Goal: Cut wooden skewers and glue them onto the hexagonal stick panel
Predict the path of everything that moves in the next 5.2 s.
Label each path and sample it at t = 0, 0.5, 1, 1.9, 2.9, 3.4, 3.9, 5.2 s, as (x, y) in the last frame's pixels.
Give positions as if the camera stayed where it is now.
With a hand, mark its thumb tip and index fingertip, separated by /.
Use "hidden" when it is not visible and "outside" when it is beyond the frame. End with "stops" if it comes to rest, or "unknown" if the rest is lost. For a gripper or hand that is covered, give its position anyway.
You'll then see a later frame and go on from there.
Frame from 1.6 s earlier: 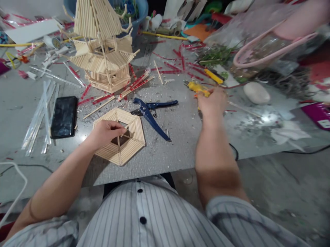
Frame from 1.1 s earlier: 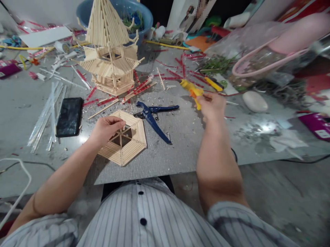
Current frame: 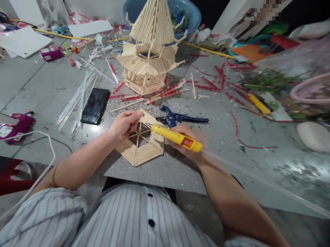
yellow hot glue gun: (178, 138) (174, 141) (175, 141) (177, 140) (177, 140) (187, 130) (188, 127) (188, 126)
short cut skewer piece: (141, 115) (141, 118) (142, 118) (142, 118) (143, 118) (145, 125) (148, 128) (148, 128)
left hand: (143, 112)/(140, 119) (144, 114)/(140, 120) (144, 114)/(141, 120) (145, 115)/(141, 121) (145, 115)/(143, 121) (150, 120)/(145, 124) (152, 124)/(148, 127) (152, 124)/(148, 127)
right hand: (167, 140)/(168, 137) (169, 141)/(167, 138) (169, 141)/(166, 139) (168, 140)/(168, 137) (168, 140)/(168, 137) (169, 133)/(175, 130) stops

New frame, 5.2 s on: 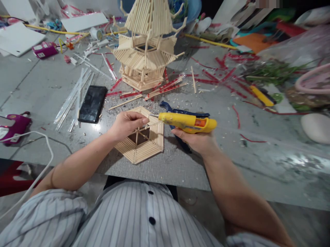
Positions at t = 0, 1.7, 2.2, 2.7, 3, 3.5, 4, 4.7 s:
yellow hot glue gun: (188, 122) (191, 120) (219, 101) (218, 104) stops
short cut skewer piece: (146, 126) (142, 124) (145, 136) (145, 138) stops
left hand: (151, 121)/(146, 124) (148, 120)/(145, 123) (143, 135)/(143, 139) (143, 137)/(143, 140) stops
right hand: (170, 130)/(173, 126) (173, 127)/(178, 126) (207, 112)/(218, 104) (210, 115)/(222, 103) (208, 116)/(222, 103) stops

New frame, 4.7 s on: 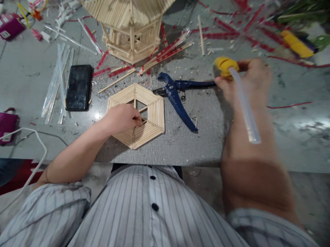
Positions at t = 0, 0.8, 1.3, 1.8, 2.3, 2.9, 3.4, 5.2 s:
yellow hot glue gun: (226, 67) (226, 68) (226, 67) (226, 67) (226, 66) (228, 66) (261, 46) (248, 62)
long wooden skewer: (117, 81) (117, 81) (117, 81) (117, 81) (117, 81) (117, 81) (117, 81) (108, 79)
left hand: (139, 122)/(139, 124) (140, 122)/(140, 125) (139, 122)/(140, 124) (139, 122)/(140, 125) (140, 122)/(141, 125) (141, 121)/(139, 125) (124, 100)/(125, 102) (102, 97)/(104, 95)
right hand: (214, 85)/(232, 66) (214, 86)/(233, 66) (212, 86)/(231, 66) (212, 82)/(230, 66) (213, 86)/(231, 66) (214, 85)/(232, 65) (234, 64)/(244, 57) (236, 73)/(249, 62)

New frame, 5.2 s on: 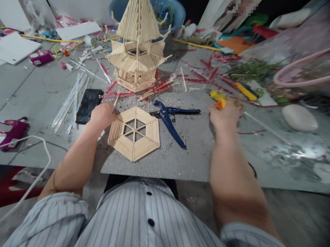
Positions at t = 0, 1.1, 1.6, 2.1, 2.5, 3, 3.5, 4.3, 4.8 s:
yellow hot glue gun: (219, 100) (228, 109) stops
blue pipe cutter: (164, 113) (167, 117) (171, 117) (193, 101) (201, 98) (196, 94) (209, 100) (211, 101) (211, 102)
long wooden skewer: (116, 101) (131, 109) (136, 113) (140, 116) (138, 112) (131, 88) (142, 104) (133, 106) (129, 109)
left hand: (110, 114)/(111, 112) (123, 118)/(120, 114) (127, 126)/(125, 113) (125, 123)/(128, 113) (126, 120)/(128, 111) (126, 99)/(126, 107) (138, 119)/(136, 125) (128, 116)/(124, 117) (125, 121)/(117, 113)
right hand: (213, 106)/(221, 100) (182, 119)/(174, 112) (182, 121)/(178, 117) (189, 113)/(193, 106) (191, 109)/(196, 106) (188, 102)/(192, 105) (204, 93)/(200, 101) (206, 98)/(202, 97) (204, 98)/(200, 99)

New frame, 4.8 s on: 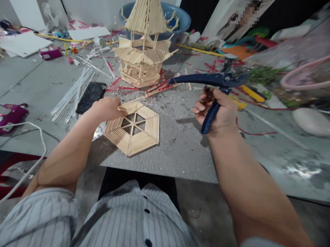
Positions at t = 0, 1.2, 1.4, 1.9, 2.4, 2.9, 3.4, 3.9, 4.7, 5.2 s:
blue pipe cutter: (223, 81) (228, 80) (228, 80) (225, 81) (224, 79) (208, 85) (210, 79) (206, 85) (196, 100) (196, 110)
long wooden skewer: (131, 102) (141, 100) (142, 95) (122, 98) (127, 87) (157, 98) (168, 101) (164, 94) (155, 95) (157, 87)
left hand: (126, 113)/(119, 107) (134, 116)/(131, 105) (135, 109)/(129, 105) (122, 107)/(110, 105) (123, 98)/(120, 104) (150, 112)/(134, 117) (155, 116)/(144, 123) (149, 107)/(144, 111) (139, 104)/(138, 109) (138, 101)/(140, 106)
right hand: (211, 90)/(206, 91) (215, 93)/(210, 90) (216, 92)/(210, 90) (213, 93)/(207, 92) (209, 95)/(202, 94) (190, 102)/(187, 102) (193, 107)/(178, 100) (189, 110)/(186, 99) (206, 117)/(209, 117) (209, 119)/(211, 118)

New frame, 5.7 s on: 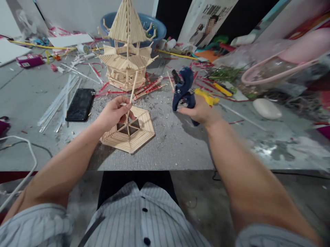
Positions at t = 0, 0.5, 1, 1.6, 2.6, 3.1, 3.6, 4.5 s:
blue pipe cutter: (175, 107) (169, 106) (171, 110) (183, 100) (181, 97) stops
long wooden skewer: (133, 91) (146, 93) (150, 103) (148, 112) (148, 114) (150, 118) (149, 124) (151, 122)
left hand: (134, 106)/(130, 106) (135, 111)/(132, 109) (140, 113)/(139, 114) (145, 120)/(139, 125) (143, 123)/(141, 126) (144, 126)/(144, 127) (144, 124)/(140, 126) (139, 129)/(137, 131)

